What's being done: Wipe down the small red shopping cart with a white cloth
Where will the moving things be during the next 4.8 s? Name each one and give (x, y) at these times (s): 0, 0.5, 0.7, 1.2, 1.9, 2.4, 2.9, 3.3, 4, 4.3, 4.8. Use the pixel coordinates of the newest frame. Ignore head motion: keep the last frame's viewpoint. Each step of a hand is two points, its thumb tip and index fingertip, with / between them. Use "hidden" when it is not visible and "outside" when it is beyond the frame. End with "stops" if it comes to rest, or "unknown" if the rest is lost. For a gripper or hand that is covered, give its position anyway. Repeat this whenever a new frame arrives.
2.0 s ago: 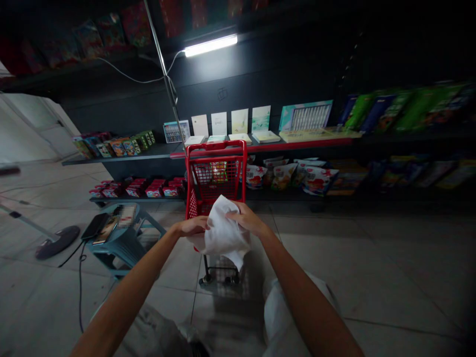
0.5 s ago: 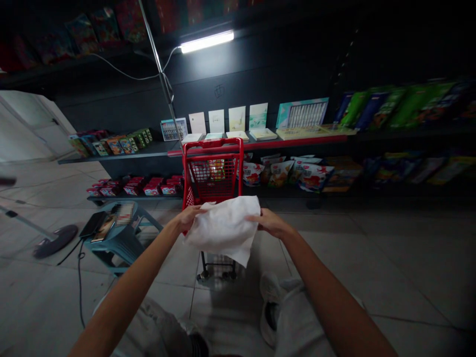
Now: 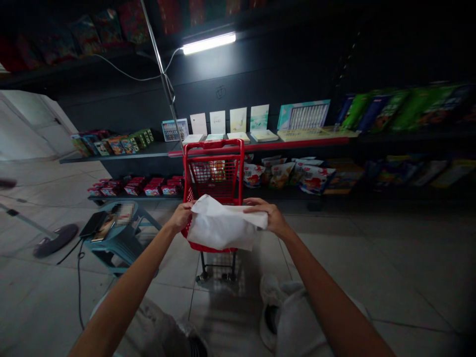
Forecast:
small red shopping cart: (214, 190) (214, 190) (214, 190) (214, 190) (214, 195) (213, 199) (208, 200) (206, 204) (202, 206) stops
white cloth: (224, 224) (224, 227) (222, 228) (220, 237) (219, 236) (217, 237) (222, 230) (238, 193) (229, 201) (227, 225) (216, 219)
left hand: (199, 212)/(196, 212) (197, 211)/(192, 210) (199, 211)/(192, 211) (198, 213)/(192, 213) (210, 214)/(212, 211) (186, 211)/(179, 203) (185, 214)/(184, 212) (181, 216)/(180, 213) (177, 216)/(177, 214) (175, 214)/(175, 211) (172, 215)/(173, 211)
right hand: (248, 219)/(244, 213) (248, 224)/(242, 221) (244, 230)/(237, 227) (247, 241)/(238, 240) (214, 243)/(212, 237) (219, 242)/(218, 238) (227, 224)/(226, 228) (254, 191)/(249, 192) (228, 204)/(224, 207) (212, 237)/(216, 243) (217, 213)/(220, 219)

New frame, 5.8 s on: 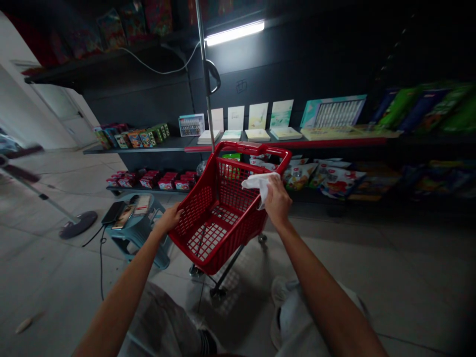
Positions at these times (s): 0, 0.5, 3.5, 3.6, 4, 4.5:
small red shopping cart: (222, 209) (226, 208) (227, 199) stops
white cloth: (260, 185) (274, 194) hidden (252, 228) (244, 191) (248, 200)
left hand: (183, 210)/(185, 206) (186, 211)/(188, 207) (194, 208)/(193, 208) (194, 208)/(193, 208) (203, 208)/(202, 208) (202, 214)/(201, 210)
right hand: (270, 187)/(265, 178) (279, 188)/(274, 189) unknown

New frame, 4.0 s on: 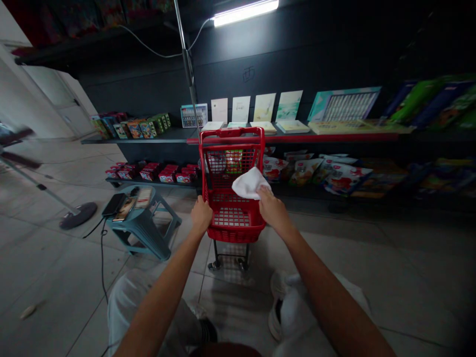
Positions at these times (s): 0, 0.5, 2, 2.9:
small red shopping cart: (232, 190) (232, 190) (233, 209) (235, 210)
white cloth: (250, 184) (253, 194) (223, 193) hidden
left hand: (206, 202)/(205, 202) (206, 207)/(205, 204) (210, 196)/(200, 181) (209, 197)/(201, 181)
right hand: (262, 199)/(254, 190) (258, 199)/(251, 193) (233, 187)/(228, 184) unknown

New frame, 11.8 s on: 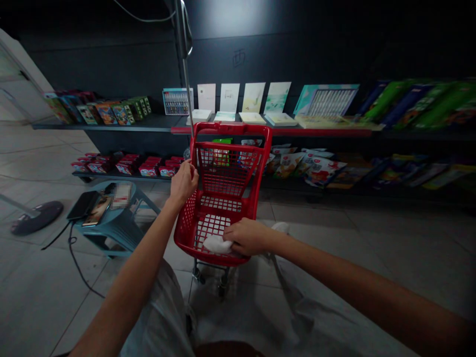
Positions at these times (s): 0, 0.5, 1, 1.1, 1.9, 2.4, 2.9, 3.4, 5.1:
small red shopping cart: (222, 197) (222, 185) (216, 186) (216, 186) (216, 186) (220, 189) (223, 188) (229, 185) (228, 184)
white cloth: (218, 244) (226, 224) (228, 225) (229, 225) (232, 226) (220, 215) (223, 220) (220, 211) (211, 197)
left hand: (194, 171)/(196, 169) (210, 210)/(208, 213) (206, 243)/(205, 239) (206, 244)/(207, 240) (224, 228)/(225, 227) (240, 237)/(238, 225) (234, 241)/(236, 228) (222, 229)/(221, 228) (207, 216)/(201, 217)
right hand: (233, 247)/(230, 246) (229, 222)/(230, 223) (230, 217)/(229, 220) (230, 218)/(230, 221) (232, 219)/(231, 221) (232, 220)/(233, 223) (234, 223)/(234, 227) (227, 219)/(225, 218) (220, 193)/(223, 199)

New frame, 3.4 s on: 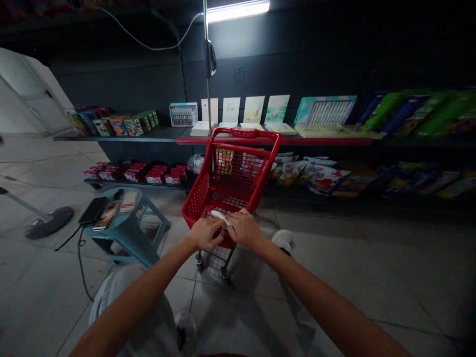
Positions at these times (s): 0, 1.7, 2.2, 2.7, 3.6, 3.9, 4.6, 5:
small red shopping cart: (228, 191) (227, 191) (225, 191) (229, 186) (232, 188) (237, 184) (242, 178) (240, 177)
white cloth: (221, 217) (213, 204) (209, 204) (205, 204) (314, 168) (302, 181) (210, 221) (257, 192)
left hand: (222, 234)/(221, 233) (208, 221)/(203, 223) (201, 218)/(197, 221) (210, 213)/(201, 194) (211, 213)/(202, 216) (215, 211)/(205, 215) (215, 204)/(206, 215) (216, 203)/(206, 214)
right hand: (228, 225)/(226, 224) (221, 200)/(224, 205) unknown

